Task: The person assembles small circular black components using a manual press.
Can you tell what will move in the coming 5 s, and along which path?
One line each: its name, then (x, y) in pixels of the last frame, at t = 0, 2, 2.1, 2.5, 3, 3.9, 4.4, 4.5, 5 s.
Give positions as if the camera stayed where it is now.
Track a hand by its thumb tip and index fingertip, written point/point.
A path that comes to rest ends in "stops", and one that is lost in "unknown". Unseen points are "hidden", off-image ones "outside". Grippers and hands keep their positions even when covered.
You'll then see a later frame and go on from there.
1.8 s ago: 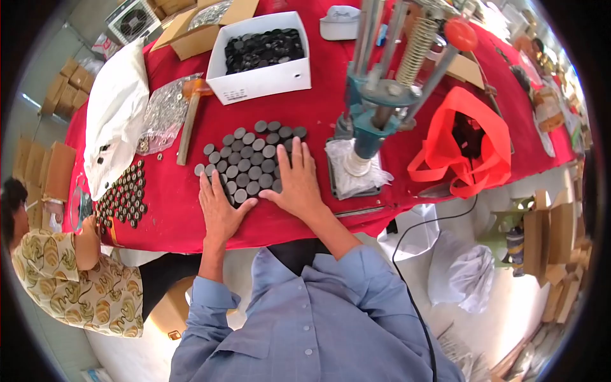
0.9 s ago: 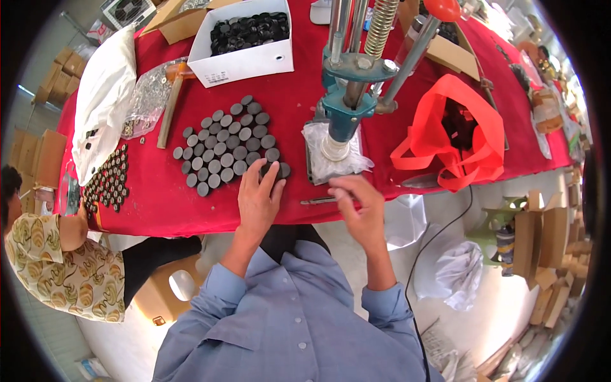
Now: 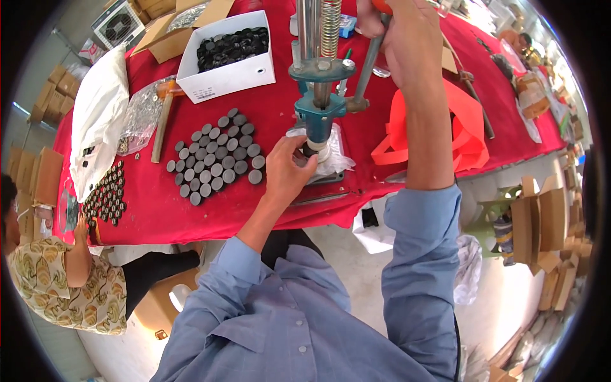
metal press lever with red knob: (370, 57) (384, 100) (384, 111) (382, 139) (384, 72) (381, 129) (380, 71) (379, 70) (381, 103)
black round cap: (308, 149) (356, 125) stops
black round cap: (255, 177) (303, 152) hidden hidden hidden hidden hidden hidden hidden
black round cap: (258, 162) (258, 162) (258, 162) (256, 167) (313, 149) hidden hidden hidden hidden
black round cap: (254, 150) (254, 150) (254, 150) (254, 150) (254, 150) (272, 157) (301, 155) (312, 152) hidden
left hand: (314, 159)/(306, 140) (320, 159)/(301, 136) (308, 162)/(291, 142) (265, 179)/(264, 164) (324, 160)/(308, 135) (272, 169)/(266, 154) (303, 166)/(292, 148) (314, 162)/(301, 142) (300, 165)/(287, 145)
right hand: outside (447, 91)/(427, 91) (449, 144)/(428, 136) (409, 218)/(405, 199) (465, 42)/(446, 38) (412, 202)/(409, 182) (411, 7)/(388, 10) (409, 4)/(385, 8) (444, 120)/(427, 95)

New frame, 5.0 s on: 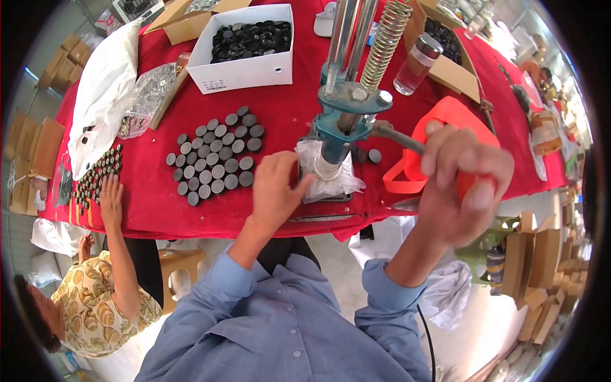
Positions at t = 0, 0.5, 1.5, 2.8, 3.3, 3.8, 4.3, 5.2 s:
metal press lever with red knob: (412, 145) (417, 149) (413, 165) (415, 133) (410, 166) (404, 175) (421, 131) (404, 167)
black round cap: (246, 163) (324, 171) hidden hidden hidden hidden hidden hidden
black round cap: (246, 179) (246, 179) (246, 179) (318, 167) hidden hidden hidden hidden
black round cap: hidden hidden (237, 188) (237, 188) (250, 188) (261, 187) (314, 166) hidden
black round cap: hidden (247, 163) (247, 163) (247, 163) (247, 163) (247, 163) (247, 163) (263, 170)
left hand: (306, 177)/(296, 156) (334, 170)/(320, 137) (330, 175)/(314, 144) (330, 172)/(317, 142) (250, 187)/(242, 173) (267, 190)/(257, 172) (323, 171)/(302, 141) (257, 167)/(256, 156)
right hand: (480, 193)/(468, 154) (474, 193)/(463, 156) (455, 239)/(450, 201) (493, 144)/(464, 112) (456, 261)/(444, 218) (423, 274)/(421, 238) (486, 128)/(459, 105) (440, 273)/(432, 226)

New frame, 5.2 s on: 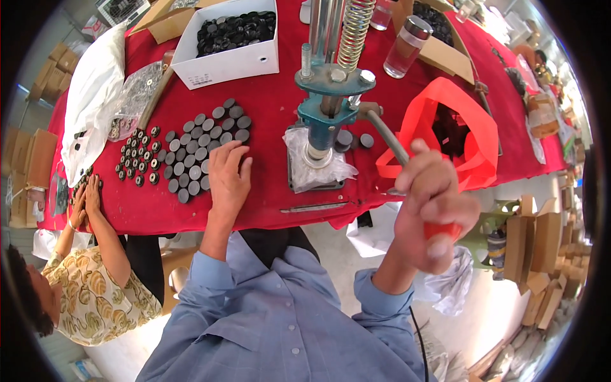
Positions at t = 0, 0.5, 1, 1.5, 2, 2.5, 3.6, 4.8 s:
metal press lever with red knob: (396, 148) (397, 152) (408, 98) (393, 158) (409, 116) (407, 119) (416, 108) (396, 150)
black round cap: (252, 161) (262, 164) (310, 152) hidden hidden hidden hidden hidden
black round cap: (243, 136) (243, 136) (243, 136) (242, 133) (292, 157) (310, 155) hidden hidden
black round cap: hidden hidden (220, 160) (220, 160) (220, 160) (220, 160) (310, 157) hidden
left hand: (247, 160)/(245, 148) (270, 172)/(260, 149) (327, 160)/(307, 128) (250, 145)/(249, 128) (298, 166)/(284, 139) (324, 164)/(306, 132) (322, 163)/(307, 133) (301, 168)/(279, 136)
right hand: (441, 262)/(430, 212) (437, 264)/(425, 217) (491, 72)/(445, 59) (414, 271)/(405, 232) (489, 125)/(446, 106) (489, 136)/(450, 113) (493, 108)/(441, 83) (432, 263)/(420, 219)

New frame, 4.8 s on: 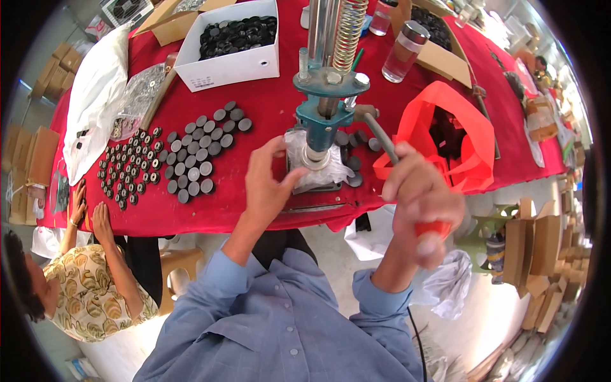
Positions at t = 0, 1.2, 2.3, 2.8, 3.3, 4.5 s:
metal press lever with red knob: (390, 148) (383, 156) (400, 106) (391, 143) (391, 151) (390, 159)
left hand: (301, 170)/(280, 138) (261, 188)/(246, 163) (319, 164)/(309, 136) (286, 170)/(285, 156) (284, 174)/(273, 151) (260, 195)/(254, 182)
right hand: (426, 256)/(414, 215) (399, 267)/(396, 235) (462, 84)/(434, 73) (427, 252)/(420, 211) (425, 255)/(416, 207) (409, 265)/(407, 241)

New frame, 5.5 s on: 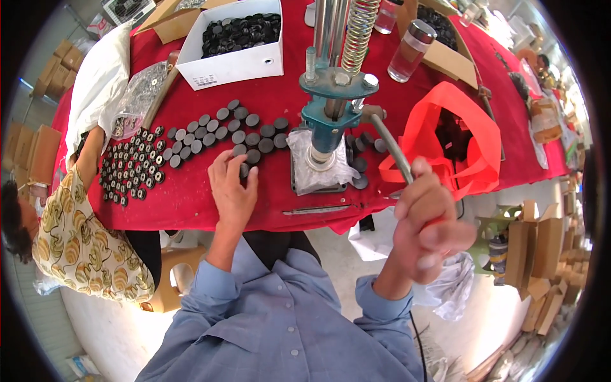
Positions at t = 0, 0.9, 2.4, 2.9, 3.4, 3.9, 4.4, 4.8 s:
metal press lever with red knob: (398, 156) (409, 117) (398, 117) (400, 142) (401, 140) (391, 163) (394, 163) (406, 130)
black round cap: (243, 170) (314, 155) hidden hidden hidden hidden hidden hidden
black round cap: hidden hidden (279, 133) (279, 133) (279, 133) (279, 149) (280, 165) (295, 160)
left hand: (251, 168)/(244, 155) (328, 165)/(310, 132) (318, 163)/(309, 136) (318, 166)/(310, 132) (321, 165)/(307, 132) (277, 146)/(288, 134) (279, 167)/(280, 152) (301, 169)/(290, 150)
right hand: (420, 267)/(427, 236) (468, 120)/(465, 95) (448, 129)/(455, 107) (432, 238)/(452, 191) (440, 233)/(455, 185) (390, 267)/(402, 245) (392, 265)/(405, 238) (443, 164)/(449, 133)

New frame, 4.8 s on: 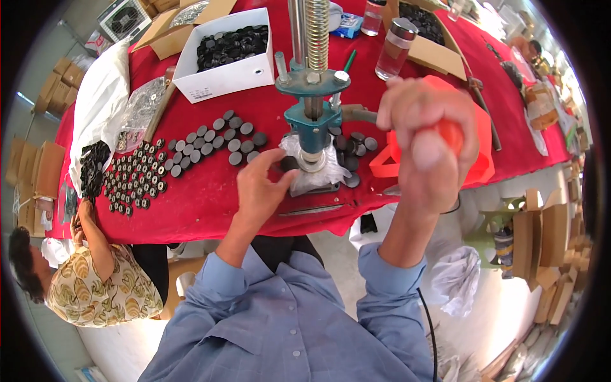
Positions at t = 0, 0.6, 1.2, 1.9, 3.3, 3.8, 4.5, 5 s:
metal press lever with red knob: (372, 117) (376, 127) (372, 138) (371, 136) (369, 139) (376, 133) (369, 122) (371, 148)
black round cap: (245, 174) (245, 174) (264, 179) hidden hidden hidden hidden hidden
black round cap: hidden (236, 158) (236, 158) (236, 158) (236, 158) (260, 165) hidden hidden
black round cap: hidden (261, 139) (261, 139) (261, 139) (261, 139) (261, 139) (261, 139) (265, 153)
left hand: (295, 172)/(283, 155) (311, 168)/(295, 143) (273, 185)/(259, 167) (286, 164)/(275, 146) (276, 163)/(264, 142) (269, 172)/(256, 155) (306, 164)/(290, 138) (267, 159)/(266, 143)
right hand: (412, 143)/(417, 114) (416, 199)/(422, 168) (409, 225)/(415, 186) (407, 237)/(412, 194) (415, 233)/(419, 193) (433, 205)/(433, 159) (444, 177)/(435, 153) (402, 245)/(404, 220)

